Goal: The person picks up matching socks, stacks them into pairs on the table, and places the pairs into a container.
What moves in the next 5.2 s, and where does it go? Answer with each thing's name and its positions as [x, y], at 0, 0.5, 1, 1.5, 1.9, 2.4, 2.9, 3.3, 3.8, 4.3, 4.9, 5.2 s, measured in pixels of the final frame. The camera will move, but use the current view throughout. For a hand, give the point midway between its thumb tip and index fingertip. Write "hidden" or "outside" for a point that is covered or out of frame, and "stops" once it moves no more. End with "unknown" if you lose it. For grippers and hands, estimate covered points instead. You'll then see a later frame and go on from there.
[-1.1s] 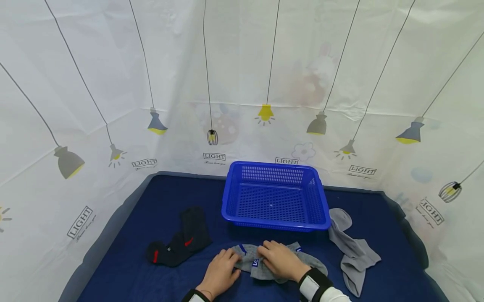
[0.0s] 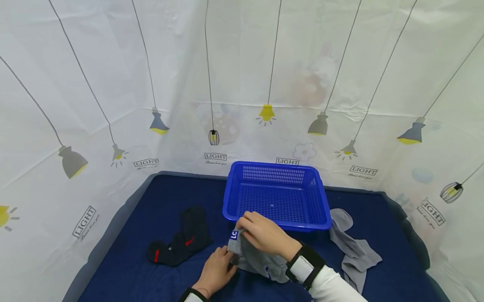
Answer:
gray ribbed sock with blue LC logo: [255, 258] [235, 243] [232, 243] [246, 251] [256, 257] [266, 261] [271, 263] [273, 264] stops
left hand: [236, 256] [229, 251] [224, 246] [234, 249] [242, 254] [243, 256] [244, 257] [244, 258] [244, 258] [244, 258] [245, 253] [247, 255]
right hand: [240, 228] [228, 215] [231, 216] [244, 223] [258, 229] [272, 237] [291, 245] [301, 250] [304, 255] [300, 249] [299, 249] [295, 258]

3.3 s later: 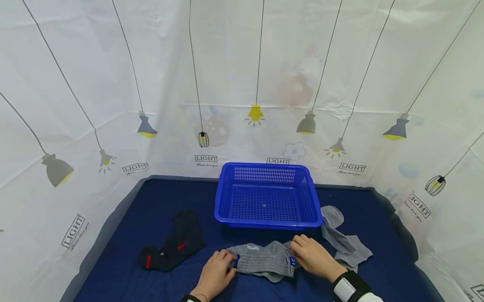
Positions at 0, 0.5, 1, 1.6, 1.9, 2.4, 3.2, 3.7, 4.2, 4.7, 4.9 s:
left hand: [237, 259] [237, 259] [237, 259] [238, 254] [240, 256] [243, 260] [244, 260] [244, 260] [244, 258] [243, 253] [242, 250]
right hand: [293, 248] [296, 253] [293, 248] [291, 248] [288, 257] [289, 268] [289, 275] [289, 274] [290, 273] [292, 267] [293, 262]

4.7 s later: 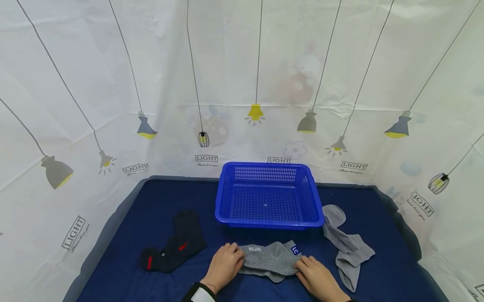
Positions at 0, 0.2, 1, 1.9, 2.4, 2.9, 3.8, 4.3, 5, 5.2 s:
left hand: [244, 254] [243, 250] [240, 250] [242, 267] [242, 265] [244, 257] [241, 243] [239, 240] [235, 237] [234, 235]
right hand: [294, 267] [294, 261] [294, 257] [297, 270] [296, 267] [291, 252] [289, 242] [287, 237] stops

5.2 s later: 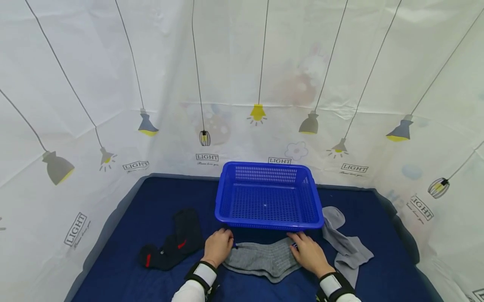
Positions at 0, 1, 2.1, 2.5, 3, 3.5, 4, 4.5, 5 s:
left hand: [233, 235] [236, 247] [235, 254] [234, 253] [235, 254] [235, 257] [234, 258] [233, 253] [233, 253]
right hand: [287, 236] [292, 246] [292, 252] [294, 250] [297, 251] [297, 254] [297, 254] [293, 247] [291, 248]

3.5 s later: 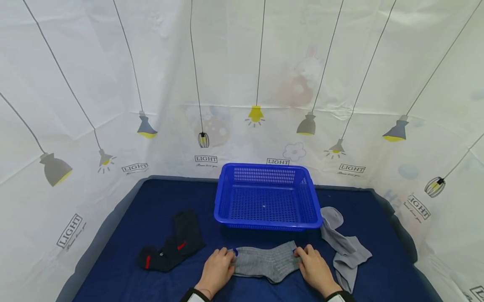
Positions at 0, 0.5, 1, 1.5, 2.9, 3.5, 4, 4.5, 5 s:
gray ribbed sock with blue LC logo: [267, 262] [266, 262] [265, 261] [265, 261] [264, 261] [267, 254] [269, 245] [269, 233] [269, 220]
gray ribbed sock with blue toe stripe: [268, 275] [268, 275] [268, 275] [268, 275] [265, 272] [268, 262] [269, 252] [269, 240] [269, 227]
left hand: [234, 258] [233, 259] [233, 253] [232, 254] [231, 254] [232, 247] [233, 237] [232, 226] [233, 213]
right hand: [296, 254] [296, 254] [292, 247] [290, 248] [290, 251] [295, 243] [300, 235] [300, 225] [298, 211]

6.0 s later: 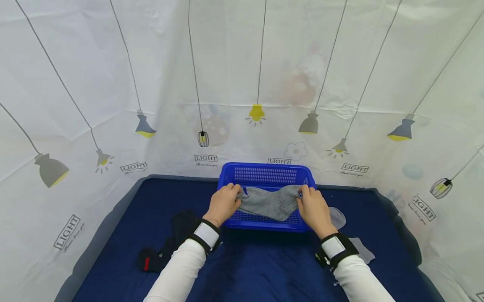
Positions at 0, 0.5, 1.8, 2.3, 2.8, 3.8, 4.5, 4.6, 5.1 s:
left hand: [240, 194] [243, 188] [247, 187] [248, 188] [246, 188] [243, 197] [244, 202] stops
right hand: [297, 193] [293, 187] [285, 186] [282, 188] [282, 190] [283, 204] [281, 210] [281, 210] [282, 201]

